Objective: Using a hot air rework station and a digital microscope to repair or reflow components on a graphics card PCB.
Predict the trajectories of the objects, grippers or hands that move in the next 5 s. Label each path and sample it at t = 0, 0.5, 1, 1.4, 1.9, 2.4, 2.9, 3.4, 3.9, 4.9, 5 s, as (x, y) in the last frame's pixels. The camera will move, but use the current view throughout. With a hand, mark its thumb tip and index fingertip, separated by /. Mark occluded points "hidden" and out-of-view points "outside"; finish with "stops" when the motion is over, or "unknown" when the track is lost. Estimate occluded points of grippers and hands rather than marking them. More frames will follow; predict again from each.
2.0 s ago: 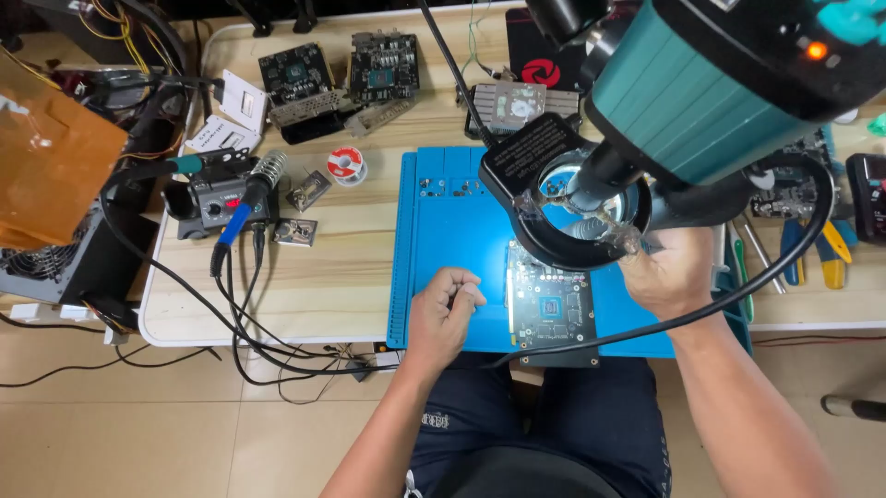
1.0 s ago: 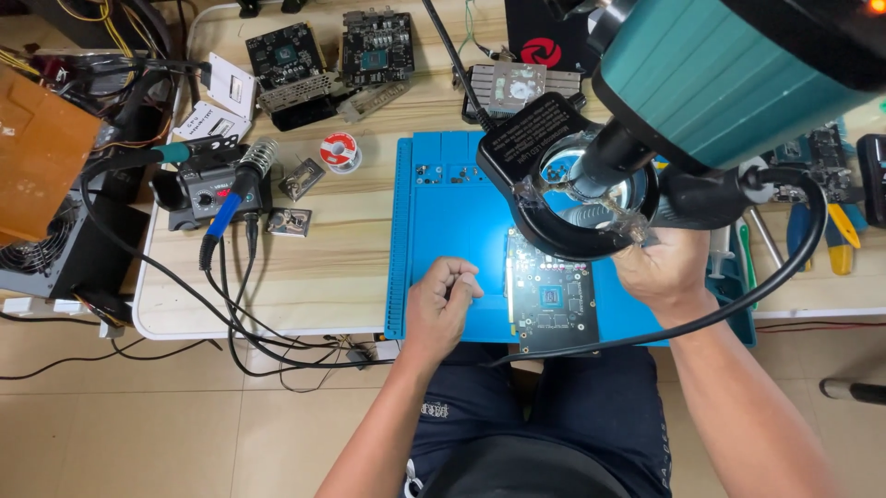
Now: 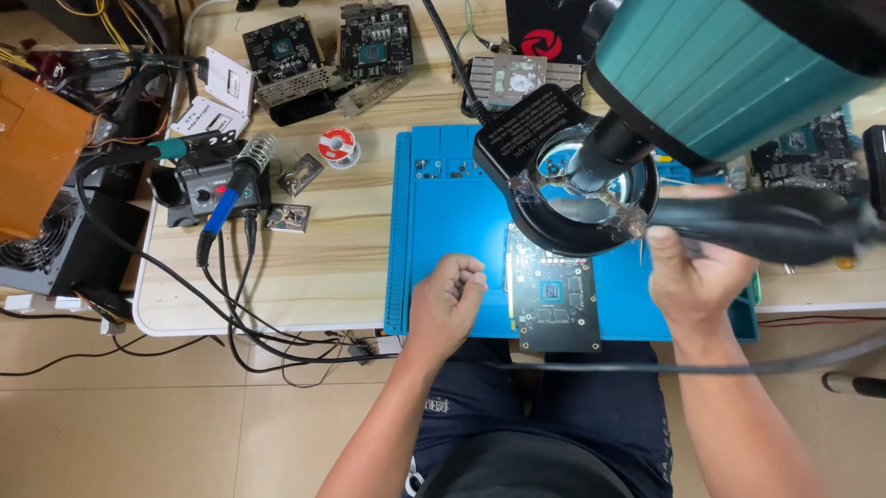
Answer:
black hot air gun: (748, 224) (695, 287) (682, 281) (679, 279) (687, 288) (682, 277) (681, 274) stops
teal digital microscope with ring light: (688, 83) (688, 83) (688, 83) (693, 64) (679, 76) (649, 34) outside (620, 25) (621, 57) (630, 53) (633, 53)
left hand: (479, 279)/(481, 273) (471, 261)/(458, 247) (676, 180)/(621, 107) (714, 136)/(676, 124) (701, 112)/(660, 105) unknown
right hand: (656, 227)/(667, 196) (653, 278)/(695, 251) (643, 278)/(688, 257) (640, 277)/(683, 254) (640, 281)/(684, 259) (644, 278)/(690, 257) (645, 279)/(689, 257) (643, 276)/(686, 256) (646, 270)/(683, 252) stops

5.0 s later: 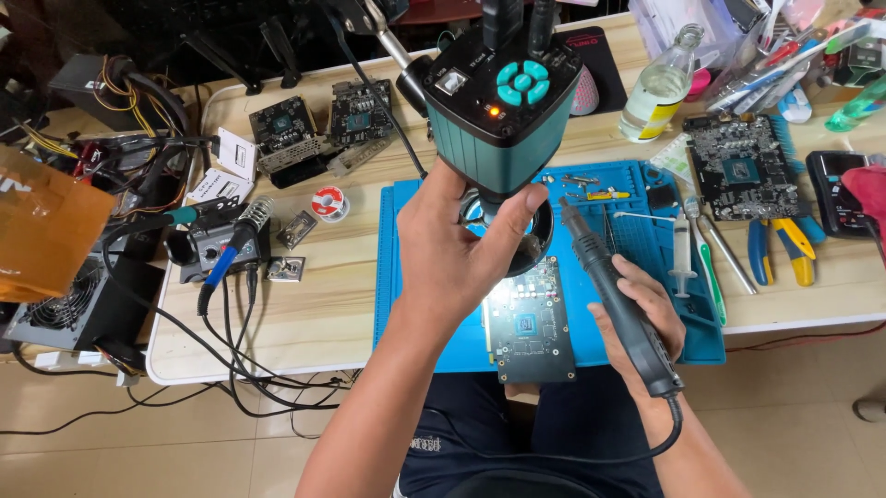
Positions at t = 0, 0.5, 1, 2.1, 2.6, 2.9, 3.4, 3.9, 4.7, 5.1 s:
left hand: (530, 193)/(502, 156) (525, 194)/(501, 166) (519, 192)/(507, 173) (524, 193)/(510, 171) (531, 197)/(509, 176) (532, 199)/(508, 176) (533, 201)/(506, 178) stops

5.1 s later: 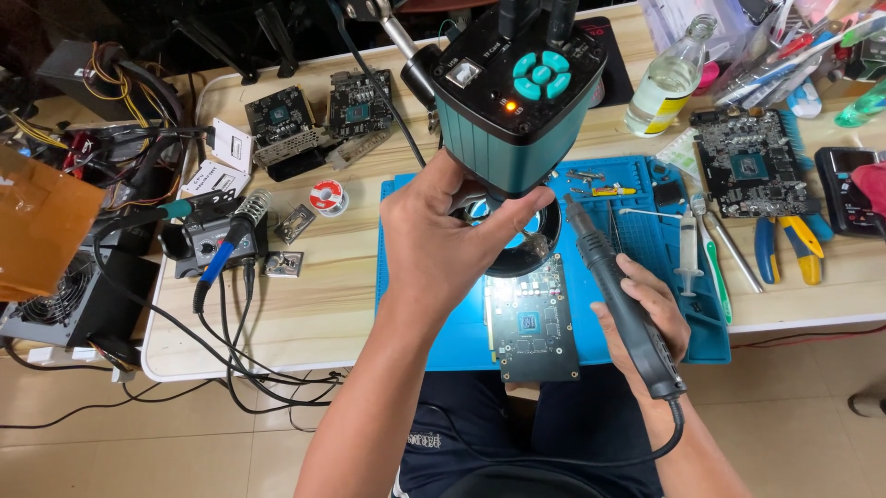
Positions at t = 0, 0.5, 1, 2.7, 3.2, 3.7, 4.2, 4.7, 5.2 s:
black hot air gun: (623, 302) (623, 298) (632, 303) (400, 378) (326, 386) (322, 399) (272, 387) (332, 335) (378, 311)
metal tweezers: (615, 230) (615, 230) (615, 230) (615, 230) (615, 230) (615, 230) (615, 230) (615, 239) (569, 228)
left hand: (543, 194)/(512, 175) (550, 196)/(509, 166) (434, 271)/(412, 247) (350, 474)/(345, 439) unknown
right hand: (590, 309)/(624, 286) (590, 308)/(624, 284) (599, 310)/(636, 287) (397, 417)/(382, 404) (268, 449)/(256, 435) (321, 469)/(302, 451) (596, 262)/(627, 238) (615, 251)/(619, 243) (537, 244)/(534, 239)

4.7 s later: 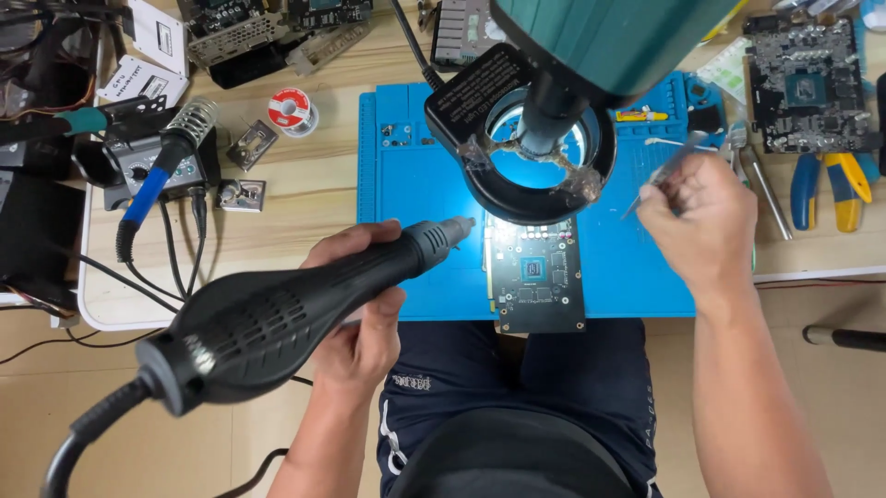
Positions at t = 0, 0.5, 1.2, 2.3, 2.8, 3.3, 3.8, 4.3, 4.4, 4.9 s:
black hot air gun: (302, 304) (362, 268) (373, 258) (374, 254) (376, 257) (392, 263) (393, 267) stops
metal tweezers: (662, 177) (615, 161) (603, 178) (597, 194) (602, 185) stops
left hand: (394, 294)/(367, 237) (449, 264)/(420, 212) (444, 262)/(425, 212) (442, 256)/(421, 207) (445, 258)/(427, 209) (453, 265)/(433, 211) (454, 267)/(430, 215) (463, 268)/(441, 215) stops
right hand: (645, 190)/(652, 181) (557, 180)/(553, 174) (548, 190)/(543, 172) (552, 196)/(545, 177) (555, 200)/(546, 179) (551, 200)/(547, 182) (549, 201)/(546, 183) (549, 203)/(549, 195) (549, 203)/(550, 195) (549, 204)/(548, 186)

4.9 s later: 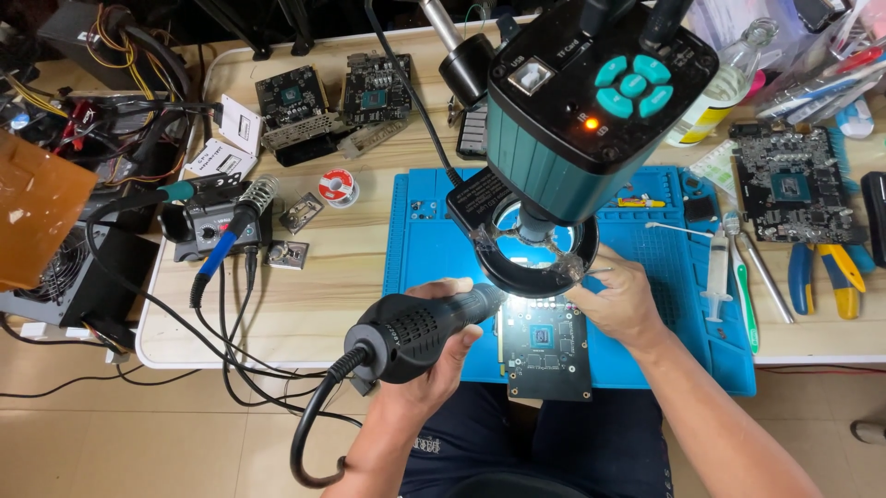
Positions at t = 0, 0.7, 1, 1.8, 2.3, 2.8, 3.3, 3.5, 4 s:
black hot air gun: (417, 329) (416, 328) (417, 328) (415, 328) (414, 329) (399, 343) (377, 360) stops
left hand: (472, 332)/(459, 285) (473, 333)/(461, 285) (473, 332)/(461, 285) (471, 332)/(455, 285) (470, 332)/(454, 287) (457, 338)/(442, 293) (434, 349)/(416, 306) stops
right hand: (555, 278)/(554, 263) (557, 275)/(553, 262) (556, 275)/(552, 256) (557, 275)/(553, 258) (556, 275)/(553, 257) (565, 273)/(579, 290) (556, 278)/(554, 267) stops

